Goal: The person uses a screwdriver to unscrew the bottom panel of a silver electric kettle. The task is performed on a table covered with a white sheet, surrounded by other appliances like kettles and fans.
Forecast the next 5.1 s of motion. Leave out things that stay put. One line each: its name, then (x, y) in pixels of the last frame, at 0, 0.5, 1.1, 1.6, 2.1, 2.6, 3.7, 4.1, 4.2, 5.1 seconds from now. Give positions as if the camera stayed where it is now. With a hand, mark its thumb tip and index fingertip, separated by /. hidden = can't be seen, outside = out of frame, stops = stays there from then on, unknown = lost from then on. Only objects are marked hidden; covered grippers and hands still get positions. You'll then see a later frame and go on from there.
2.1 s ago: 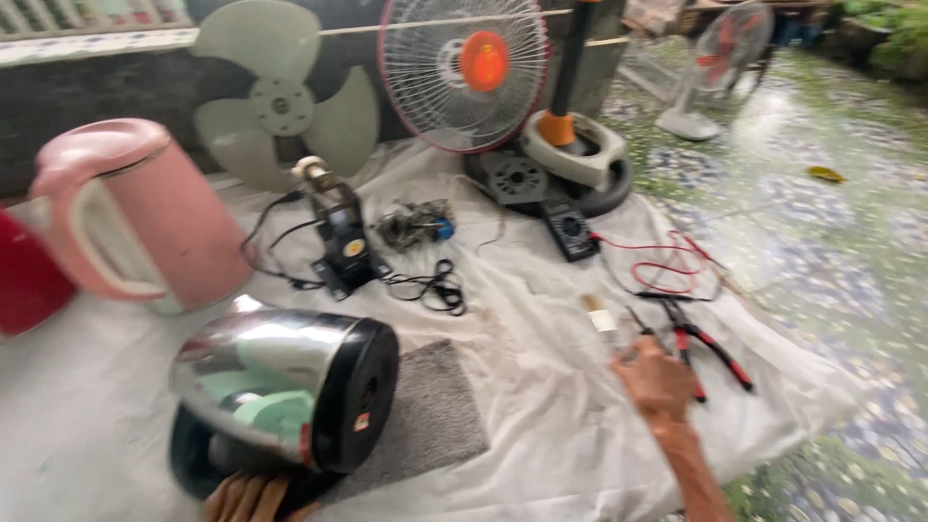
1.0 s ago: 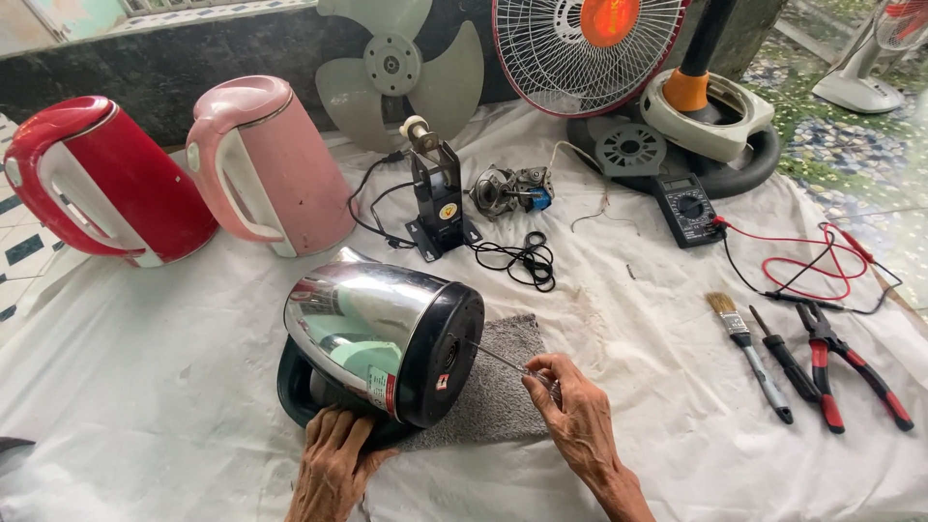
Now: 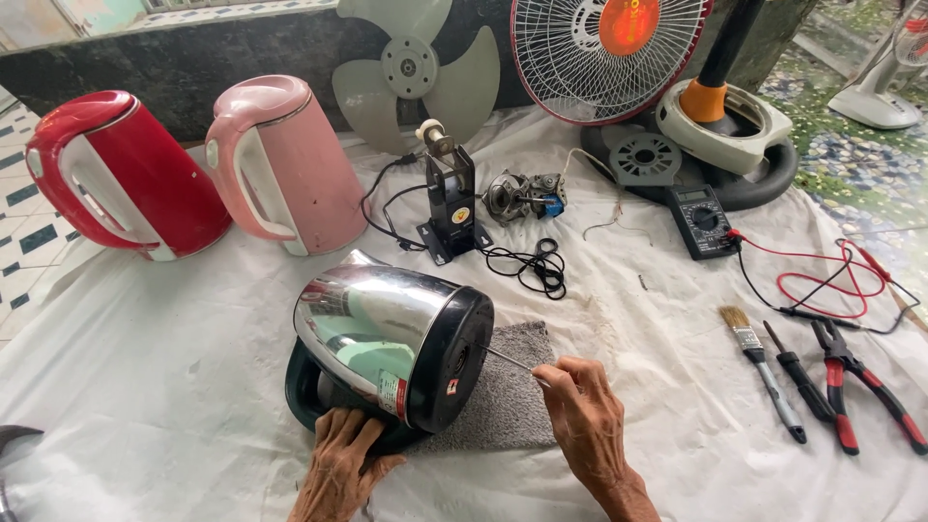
thin metal screwdriver: (535, 373) (532, 370) (526, 368) (531, 370) (530, 374) (522, 387) (520, 388) stops
right hand: (540, 387)/(536, 371) (537, 381)/(537, 370) (529, 384)/(539, 366) (531, 388)/(543, 362) (530, 389)/(541, 372) (523, 399)/(535, 382) (524, 399)/(530, 392) stops

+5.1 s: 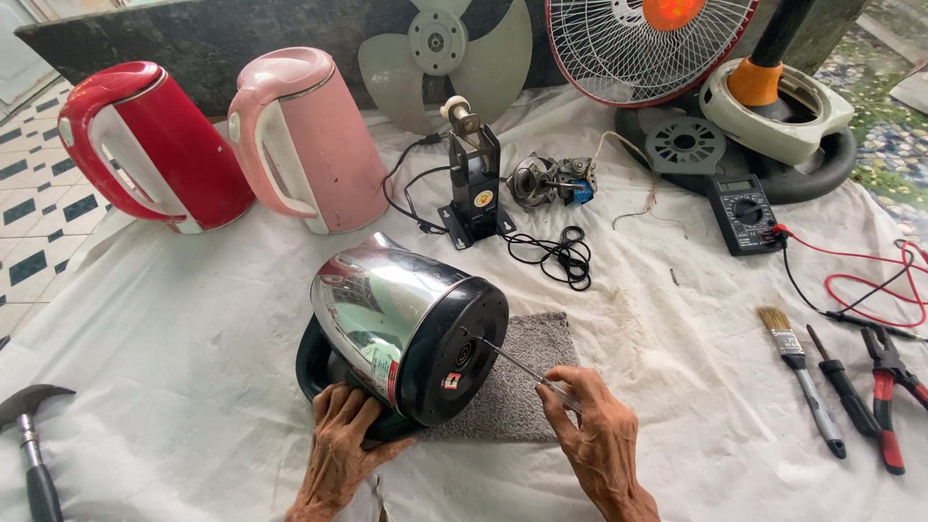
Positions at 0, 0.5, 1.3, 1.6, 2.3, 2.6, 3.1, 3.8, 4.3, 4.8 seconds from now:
right hand: (539, 396)/(549, 380) (537, 388)/(546, 374) (537, 379)/(544, 380) (531, 384)/(543, 363) (536, 377)/(540, 382) (527, 386)/(536, 368) (525, 387)/(535, 368) (533, 382)/(530, 371) (528, 376)/(532, 367) (532, 388)/(538, 374)

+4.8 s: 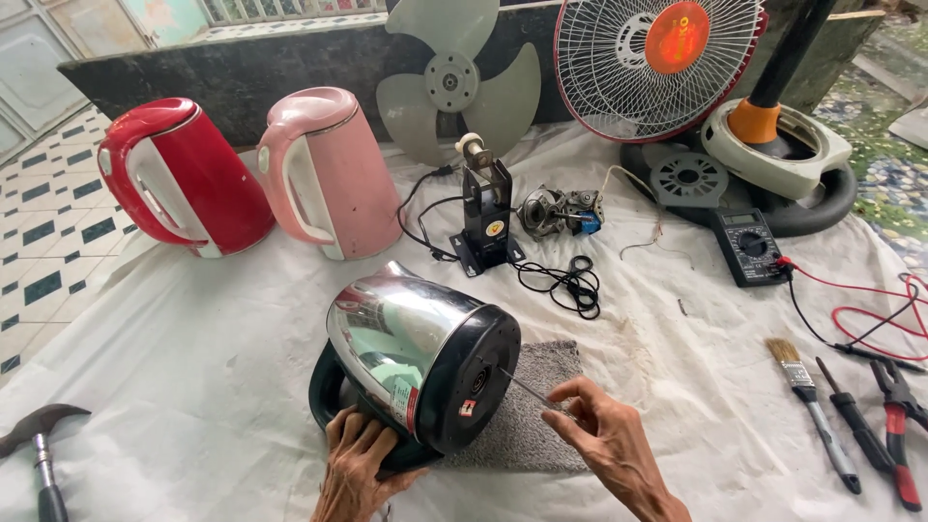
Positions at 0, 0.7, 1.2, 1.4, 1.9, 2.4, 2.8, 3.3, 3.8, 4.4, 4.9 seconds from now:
thin metal screwdriver: (545, 402) (531, 398) (529, 397) (531, 398) (530, 399) (532, 398) (528, 392) (529, 399) (520, 450) (510, 443) (510, 436)
left hand: (422, 467)/(406, 433) (424, 465)/(405, 432) (425, 465)/(405, 433) (425, 465)/(405, 433) (425, 467)/(406, 435) (427, 470)/(408, 443) (425, 467)/(407, 440) (421, 472)/(400, 441) (410, 449)/(371, 400) (415, 426)/(366, 385) (416, 424)/(368, 384)
right hand: (546, 416)/(551, 402) (527, 418)/(532, 400) (526, 418)/(532, 400) (526, 417)/(532, 400) (527, 419)/(531, 399) (535, 402)/(525, 403) (535, 404)/(523, 394) (524, 419)/(521, 393) (534, 479)/(523, 448) (514, 465)/(508, 440) (508, 455)/(504, 432)

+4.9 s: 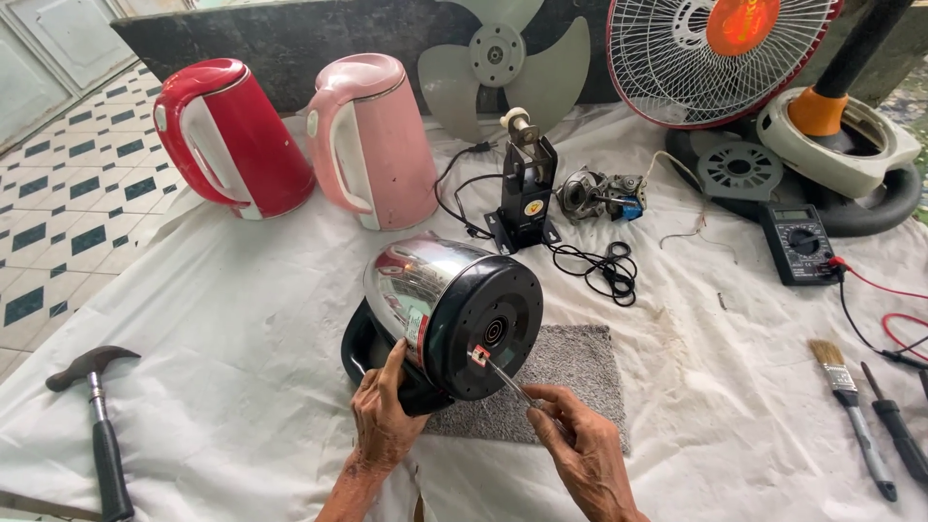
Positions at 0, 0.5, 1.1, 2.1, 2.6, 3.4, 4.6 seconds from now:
right hand: (528, 419)/(525, 397) (527, 417)/(523, 395) (528, 419)/(524, 396) (531, 394)/(510, 393) (527, 407)/(514, 389) (526, 402)/(522, 403) (534, 404)/(536, 391)

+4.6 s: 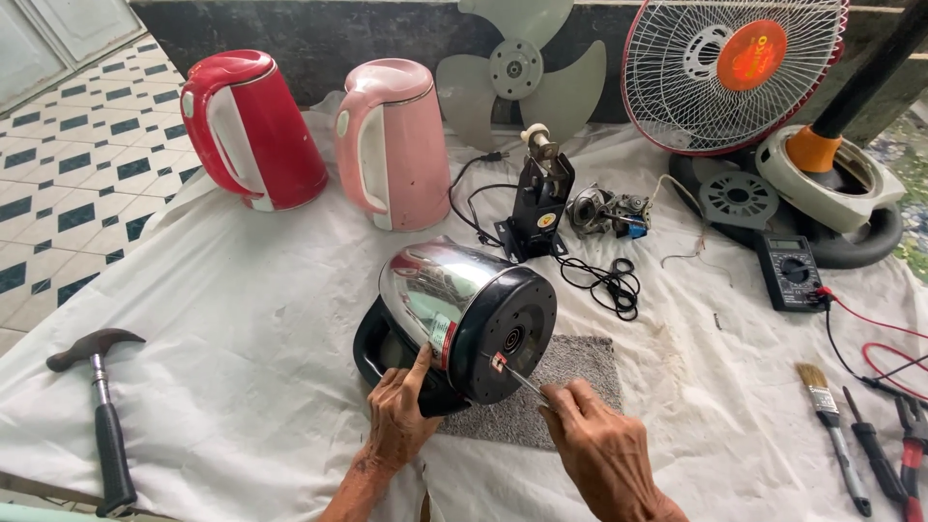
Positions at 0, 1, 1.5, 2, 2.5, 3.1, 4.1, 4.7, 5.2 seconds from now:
right hand: (548, 408)/(550, 395) (558, 404)/(539, 393) (546, 420)/(536, 393) (545, 421)/(534, 393) (545, 418)/(534, 389) (549, 403)/(523, 395) (551, 405)/(531, 407) (548, 411)/(537, 399) (541, 411)/(534, 414)

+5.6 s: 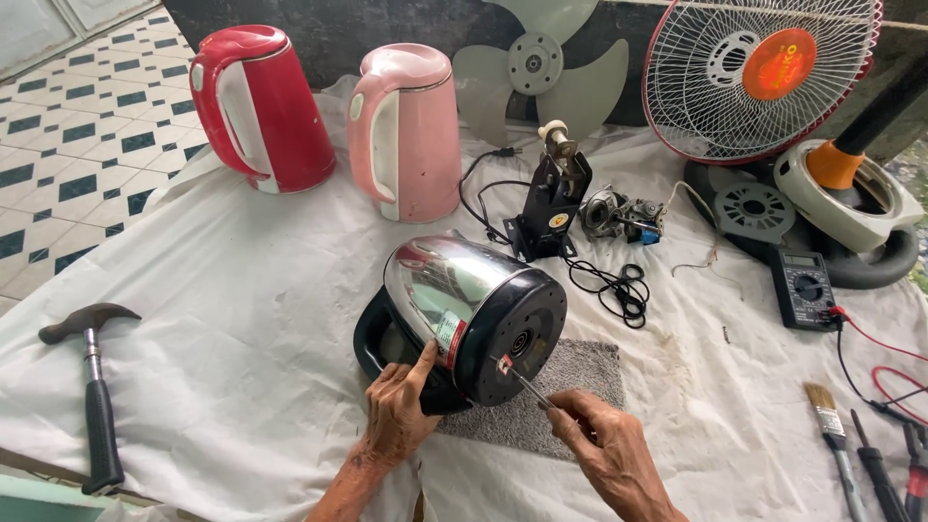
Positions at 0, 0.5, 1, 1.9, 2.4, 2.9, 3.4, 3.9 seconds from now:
thin metal screwdriver: (550, 406) (548, 409) (559, 403) (545, 365) (578, 387) (703, 400) (726, 408) (606, 400)
right hand: (547, 420)/(544, 417) (549, 422)/(547, 412) (557, 420)/(557, 397) (508, 376)/(519, 372) (554, 378)/(565, 371) (682, 415)/(685, 414) (707, 418)/(707, 416) (603, 419)/(603, 385)

